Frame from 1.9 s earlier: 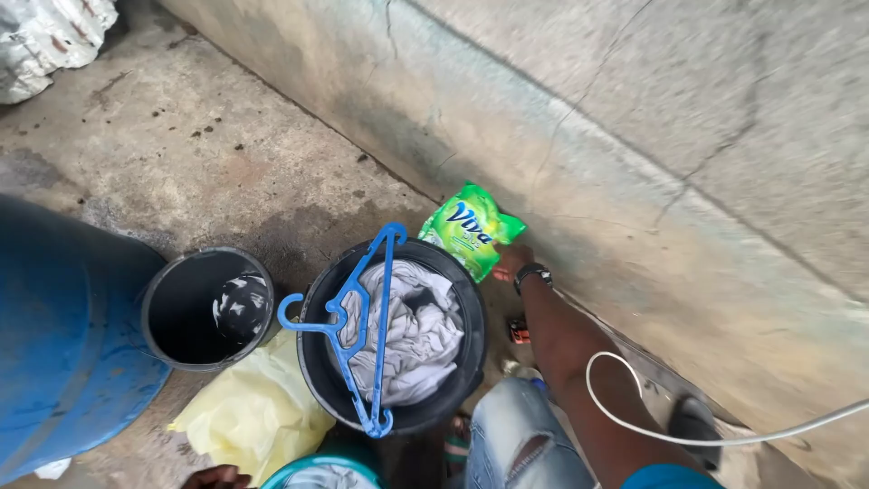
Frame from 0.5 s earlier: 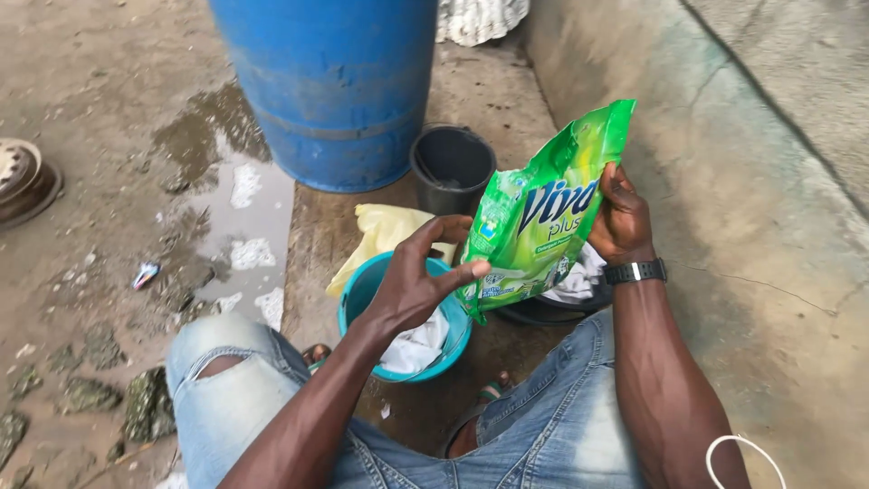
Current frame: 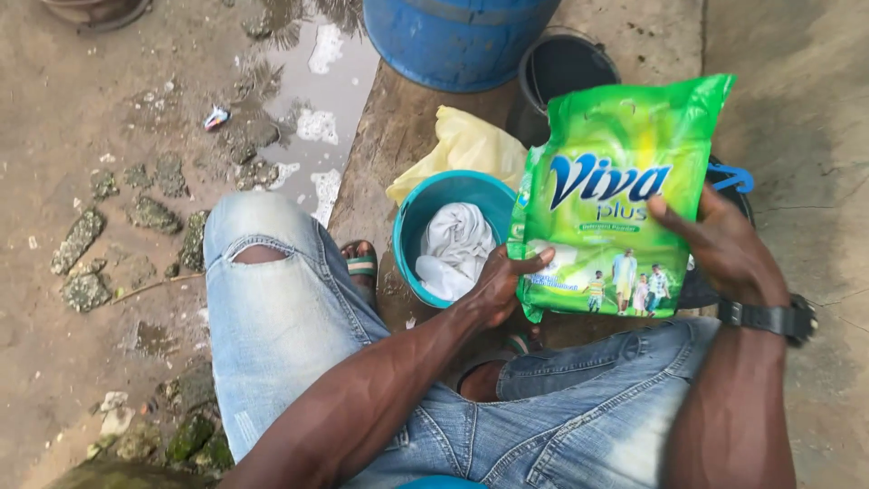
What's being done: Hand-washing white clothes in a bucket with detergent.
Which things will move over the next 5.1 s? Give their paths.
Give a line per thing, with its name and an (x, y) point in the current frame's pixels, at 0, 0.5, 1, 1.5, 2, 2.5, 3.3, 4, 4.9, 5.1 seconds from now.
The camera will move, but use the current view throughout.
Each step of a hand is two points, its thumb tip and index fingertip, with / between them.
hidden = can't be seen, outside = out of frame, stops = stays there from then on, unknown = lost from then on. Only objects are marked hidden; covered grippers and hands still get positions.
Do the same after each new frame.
green Viva detergent bag: (614, 197) (599, 225) (577, 238) (570, 240) (577, 227) (563, 237) (560, 210) (584, 257) (553, 242) (546, 231)
left hand: (553, 257)/(553, 243) (579, 297)/(578, 291) (583, 311)/(592, 297) (578, 321)/(593, 301) (568, 313)/(587, 299) (569, 316)/(587, 298) (550, 287)/(564, 273) (587, 340)/(606, 340) (567, 333)/(587, 327) (559, 324)/(578, 313)
right hand: (676, 186)/(662, 164) (654, 260)/(652, 248) (639, 240)/(649, 236) (627, 235)/(639, 231) (629, 224)/(637, 222) (616, 225)/(619, 222) (614, 204)/(615, 204) (641, 231)/(646, 227) (603, 226)/(602, 218) (599, 219)/(598, 214)

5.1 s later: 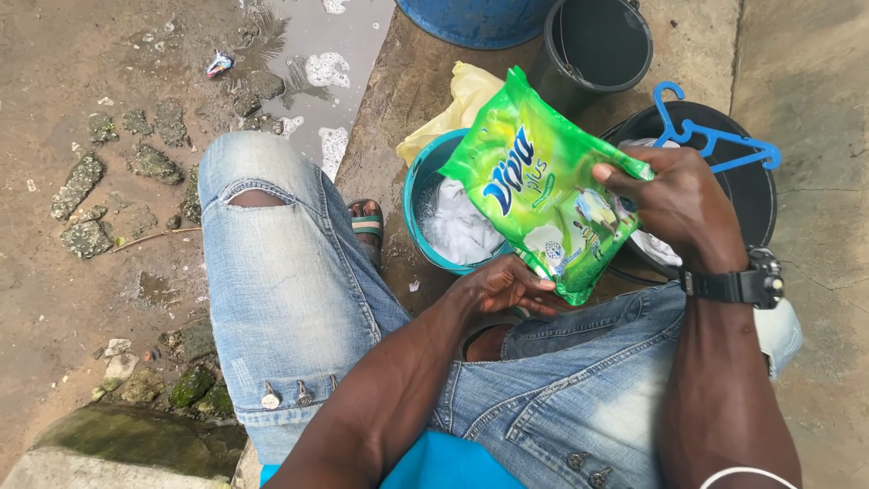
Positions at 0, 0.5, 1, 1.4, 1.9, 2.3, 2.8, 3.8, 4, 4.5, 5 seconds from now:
green Viva detergent bag: (542, 186) (573, 181) (564, 189) (576, 188) (605, 204) (602, 175) (550, 182) outside (773, 335) stops
left hand: (550, 286)/(571, 277) (551, 272)/(567, 260) (551, 275)/(567, 264) (537, 262)/(536, 239) (536, 256)/(535, 226) (512, 261)/(509, 250) (499, 258)/(509, 255) (484, 241)/(491, 231) (477, 181)/(488, 180) (437, 28)/(443, 20) (445, 88)/(428, 66)
right hand: (599, 170)/(599, 165) (626, 173)/(628, 169) (625, 185)/(624, 176) (623, 239)/(629, 214) (643, 192)/(656, 162) (650, 171)/(657, 130) (603, 170)/(614, 148) outside outside (704, 185)/(708, 168) (529, 182)/(535, 169)

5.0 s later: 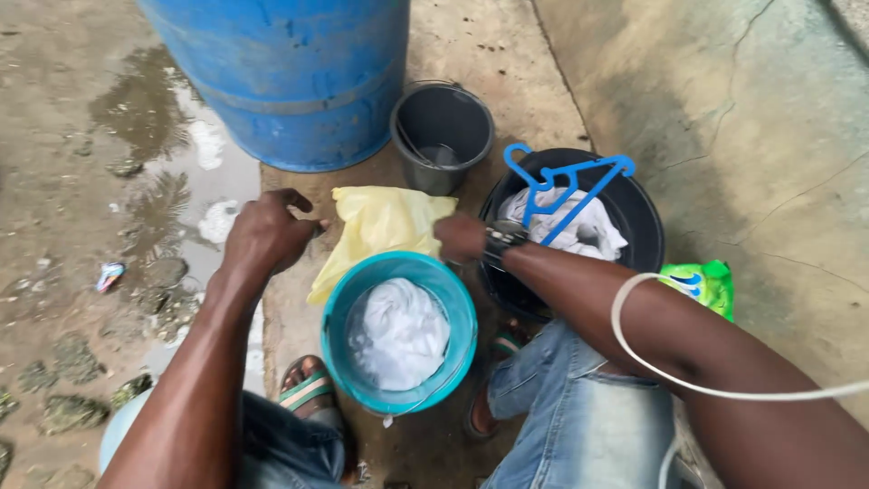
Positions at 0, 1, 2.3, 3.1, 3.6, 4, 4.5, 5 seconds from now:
small black bucket: (441, 136) (450, 113) (538, 121) (539, 83) (540, 98) (524, 105) (454, 98) (393, 195)
yellow plastic bag: (383, 225) (383, 225) (383, 225) (379, 221) (315, 146) (300, 136) (284, 137) (284, 137)
left hand: (333, 231)/(311, 216) (337, 171)/(325, 171) (317, 221)/(305, 213) (311, 261)/(309, 261) (287, 54)/(292, 51) (308, 60)/(314, 58) (267, 65)/(272, 33) (318, 243)/(312, 228)
right hand: (447, 258)/(448, 244) (418, 118)/(432, 120) (607, 122)/(601, 128) (592, 76)/(593, 66) (589, 84)/(592, 78) (575, 82)/(576, 76) (486, 99)/(505, 112) (382, 226)/(387, 220)

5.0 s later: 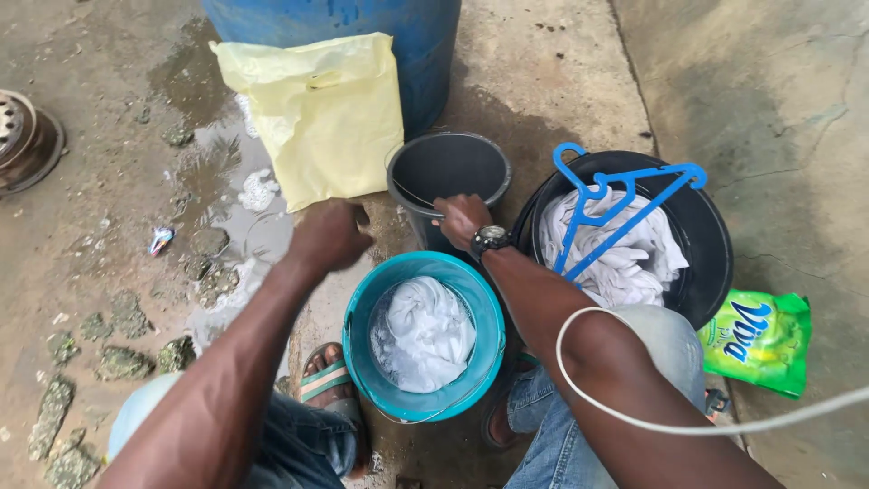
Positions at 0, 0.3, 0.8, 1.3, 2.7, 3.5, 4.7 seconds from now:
small black bucket: (448, 181) (450, 176) (450, 176) (450, 176) (435, 160) (455, 172) (455, 181)
teal bucket: (424, 336) (432, 325) (434, 330) (474, 441) (467, 423) stops
blue plastic hanger: (611, 204) (611, 204) (611, 204) (611, 204) (583, 204) (472, 425) (485, 435)
wide black basin: (625, 244) (625, 244) (625, 244) (625, 244) (625, 244) (625, 244) (577, 290)
left hand: (367, 233)/(362, 216) (376, 272)/(376, 264) (387, 278)/(385, 273) (403, 452)/(434, 416) (443, 195)/(454, 194) (463, 237)/(469, 244) (506, 332)/(511, 340)
right hand: (434, 214)/(439, 208) (442, 235)/(446, 221) (507, 274)/(503, 285) (514, 340)/(521, 374) (616, 244)/(609, 240) (510, 423)/(512, 418) (604, 268)/(604, 268)

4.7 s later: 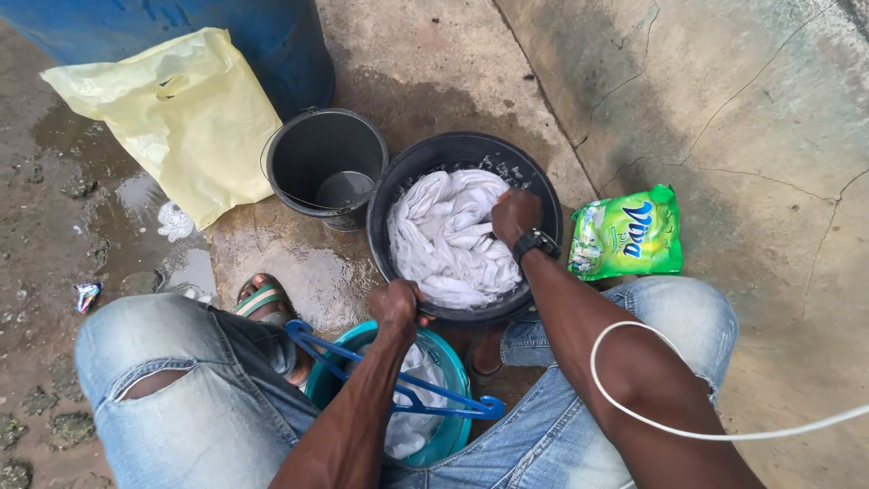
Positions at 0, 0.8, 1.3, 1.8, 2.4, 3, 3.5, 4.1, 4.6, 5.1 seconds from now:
white garment: (452, 236) (444, 242) (453, 227) (478, 199) (446, 239) (466, 165) (484, 147) outside (560, 22) (550, 60)
left hand: (414, 286)/(420, 292) (441, 284)/(429, 260) (440, 245)/(433, 234) (460, 211)/(448, 142) (428, 195)/(439, 187) (421, 177)/(412, 176) (420, 91)/(429, 112) outside unknown
right hand: (499, 206)/(499, 206) (461, 245)/(469, 233) (462, 196)/(483, 190) (496, 193)/(476, 146) (447, 203)/(442, 187) (510, 131)/(512, 131) (549, 172)/(563, 125) outside unknown

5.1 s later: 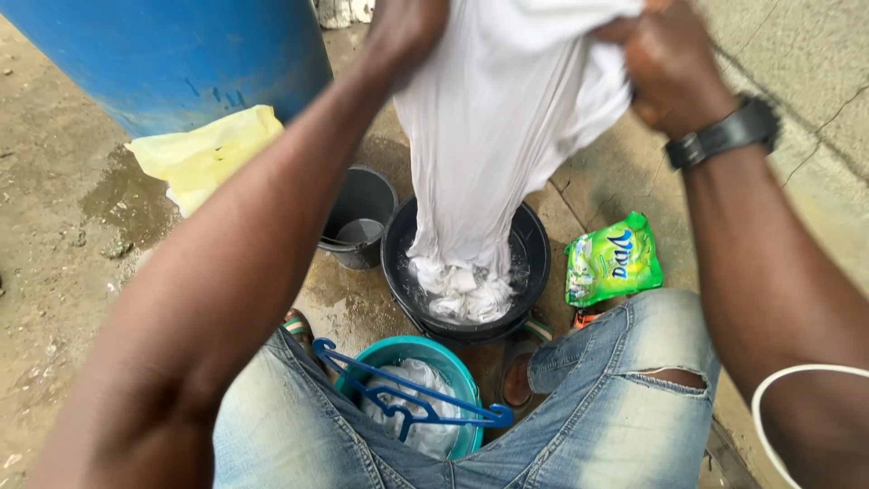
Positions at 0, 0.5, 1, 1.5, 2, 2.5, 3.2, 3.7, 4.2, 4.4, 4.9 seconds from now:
white garment: (492, 122) (444, 268) (440, 273) (447, 238) (445, 259) (444, 277) (452, 239) (446, 239) (449, 256) (445, 259) (448, 246)
left hand: (439, 15)/(442, 21) (428, 244)/(416, 235) (435, 276)/(430, 273) (445, 195)/(445, 185) (435, 223)/(428, 210) (428, 287)/(426, 284) (446, 203)/(448, 184) (437, 202)/(439, 190) (428, 280)/(428, 267) (432, 284)/(432, 274) (448, 203)/(451, 194)
right hand: (575, 55)/(558, 32) (463, 254)/(457, 241) (450, 282)/(453, 281) (471, 204)/(463, 205) (458, 228)/(447, 214) (446, 302)/(447, 293) (465, 201)/(462, 197) (458, 210)/(450, 201) (449, 289)/(446, 282) (442, 279)/(444, 275) (464, 216)/(461, 213)

